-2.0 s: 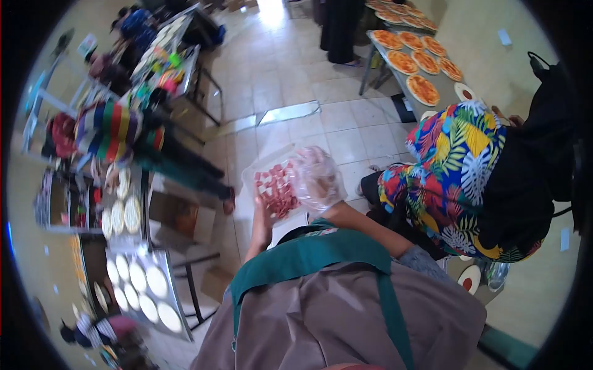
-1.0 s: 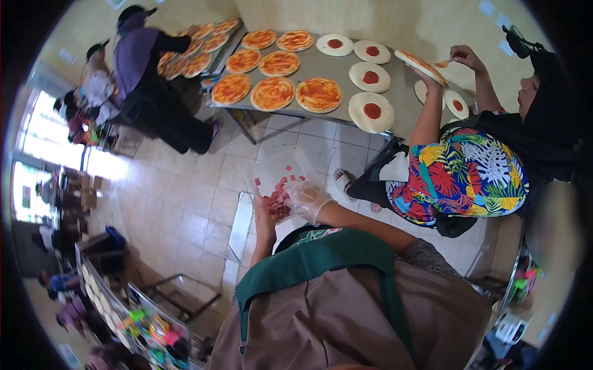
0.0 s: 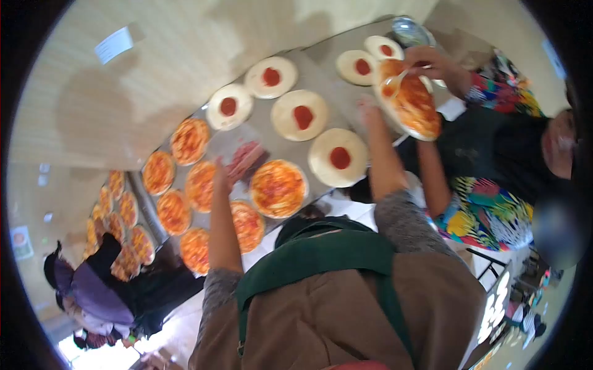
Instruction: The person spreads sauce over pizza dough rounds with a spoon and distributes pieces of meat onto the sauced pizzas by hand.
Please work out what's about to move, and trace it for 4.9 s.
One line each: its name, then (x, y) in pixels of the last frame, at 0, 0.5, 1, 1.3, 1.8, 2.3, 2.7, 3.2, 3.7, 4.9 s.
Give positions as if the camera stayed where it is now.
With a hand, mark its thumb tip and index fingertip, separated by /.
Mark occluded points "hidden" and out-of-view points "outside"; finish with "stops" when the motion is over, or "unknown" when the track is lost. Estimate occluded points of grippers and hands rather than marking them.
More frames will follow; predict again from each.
clear plastic container of chopped meat: (237, 155) (246, 145) (243, 150) stops
left hand: (217, 157)/(228, 154) (227, 151)/(235, 158) (277, 188)/(264, 180) (272, 230)/(282, 224) (239, 252)/(239, 242) (210, 296)/(209, 280) (195, 316)/(187, 295) (182, 323)/(170, 303) (176, 334)/(165, 309) (183, 348)/(177, 319)
right hand: (359, 100)/(360, 97) (345, 120)/(345, 123) (258, 137)/(260, 133) (223, 185)/(229, 162) (214, 241)/(215, 210) (190, 298)/(176, 277) (210, 330)/(186, 313) (200, 333)/(194, 333) (209, 343)/(204, 343) (208, 350)/(205, 348)

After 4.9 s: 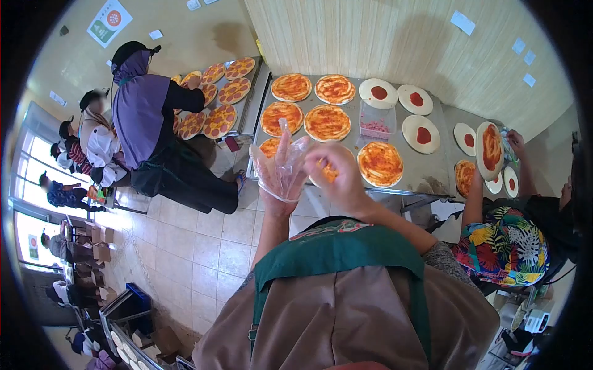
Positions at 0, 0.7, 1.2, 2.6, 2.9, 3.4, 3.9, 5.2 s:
left hand: (255, 161)/(288, 135) (255, 158)/(302, 125) (281, 127)/(326, 108) (278, 117)/(312, 94) (281, 113)/(320, 91) (300, 99)/(336, 77) (298, 102)/(329, 78) (341, 94)/(358, 87)
right hand: (310, 165)/(311, 161) (352, 110)/(354, 108) (363, 125)/(360, 124) (363, 100)/(359, 102) (362, 102)/(356, 100) (345, 147)/(352, 136) (347, 133)/(352, 127) (365, 163)/(369, 158)

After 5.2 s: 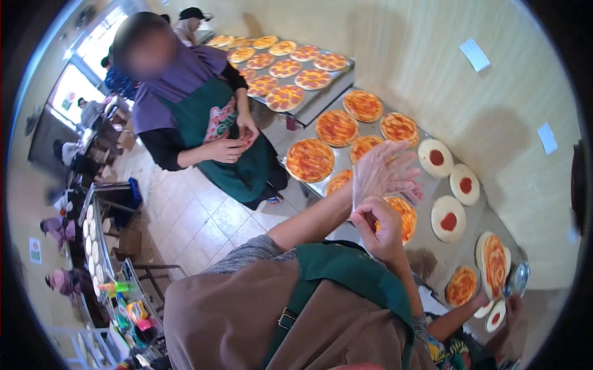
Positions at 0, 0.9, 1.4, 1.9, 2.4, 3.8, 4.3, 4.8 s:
left hand: (380, 138)/(404, 141) (309, 112)/(308, 107) (298, 116)/(304, 105) (333, 162)/(329, 156) (337, 164)/(335, 159) (277, 122)/(297, 108) (251, 127)/(275, 101) (257, 118)/(272, 102)
right hand: (353, 214)/(360, 213) (281, 152)/(280, 139) (259, 155)/(262, 149) (300, 180)/(298, 165) (309, 174)/(309, 164) (317, 168)/(323, 164) (305, 174)/(311, 173) (286, 174)/(293, 170)

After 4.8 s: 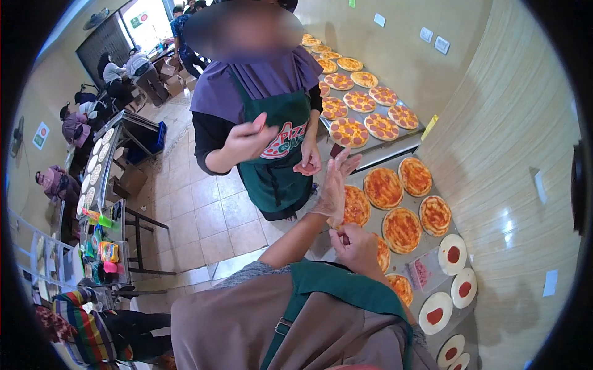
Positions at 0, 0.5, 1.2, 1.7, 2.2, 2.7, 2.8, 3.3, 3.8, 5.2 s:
left hand: (331, 162)/(351, 150) (357, 185)/(371, 179) (363, 208)/(371, 195) (372, 221)/(372, 210) (370, 237)/(366, 224) (310, 175)/(339, 173) (303, 176)/(333, 169) (280, 183)/(310, 170) (250, 272)/(246, 280) (261, 248)/(259, 256)
right hand: (334, 234)/(342, 233) (343, 237)/(346, 231) (335, 242)/(340, 233) (326, 227)/(327, 222) (323, 230)/(328, 227) (323, 241)/(339, 235) (321, 241)/(338, 235) (318, 244)/(324, 243) (315, 232)/(326, 194) (286, 207)/(283, 167)

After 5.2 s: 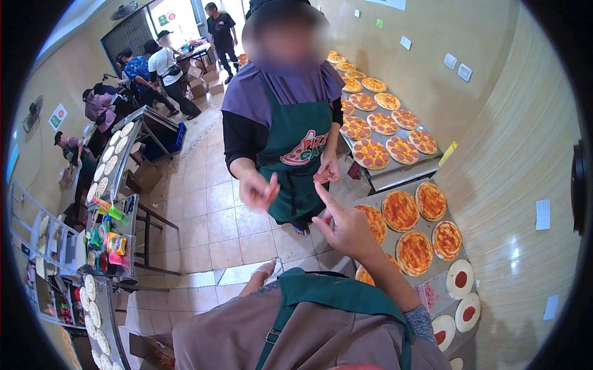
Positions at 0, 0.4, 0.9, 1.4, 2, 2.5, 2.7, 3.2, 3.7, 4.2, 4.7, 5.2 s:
handful of chopped pink meat: hidden hidden hidden hidden hidden hidden hidden hidden (439, 294) (440, 293) (450, 268) (417, 208)
left hand: (276, 259)/(272, 267) (278, 267)/(273, 275) (277, 281)/(270, 288) (282, 286)/(274, 291) unknown
right hand: (318, 223)/(320, 184) (333, 261)/(331, 247) (329, 284)/(326, 272) (335, 294)/(333, 282) (433, 291)/(432, 290) (426, 286)/(428, 286) (427, 285)/(428, 287) (438, 282)/(433, 282) (448, 283)/(446, 286) (447, 283)/(446, 283) (460, 256)/(458, 259) (436, 206)/(429, 200)

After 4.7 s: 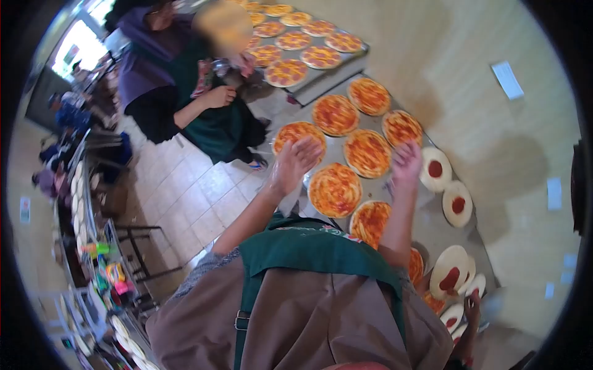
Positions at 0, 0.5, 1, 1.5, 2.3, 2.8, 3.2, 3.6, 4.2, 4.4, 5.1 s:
handful of chopped pink meat: (404, 157) (333, 103) (334, 96) (321, 90) (332, 93) (333, 93) (336, 91) (338, 94) (332, 90) (330, 90) (325, 89)
small pink meat piece: hidden hidden (349, 84) (364, 98) (358, 96) (353, 79) stops
small pink meat piece: hidden hidden hidden hidden hidden (341, 88) (349, 91) (350, 92) (355, 93) (358, 93) (368, 106)
left hand: (288, 142)/(310, 140) (332, 93)/(344, 90) (331, 85)/(343, 86) (319, 81)/(329, 82) (330, 84)/(340, 86) (331, 82)/(342, 84) (333, 81)/(343, 85) (335, 86)/(345, 87) (330, 81)/(342, 83) (329, 80)/(341, 82) (323, 79)/(333, 81)
right hand: (411, 141)/(411, 145) (353, 92)/(342, 89) (349, 87)/(353, 86) (360, 97)/(363, 97) (358, 98)/(359, 98) (341, 89)/(344, 86) (349, 91)/(352, 91) (350, 91)/(352, 90) (354, 93)/(355, 93) (357, 93)/(358, 93) (367, 105)/(368, 106)

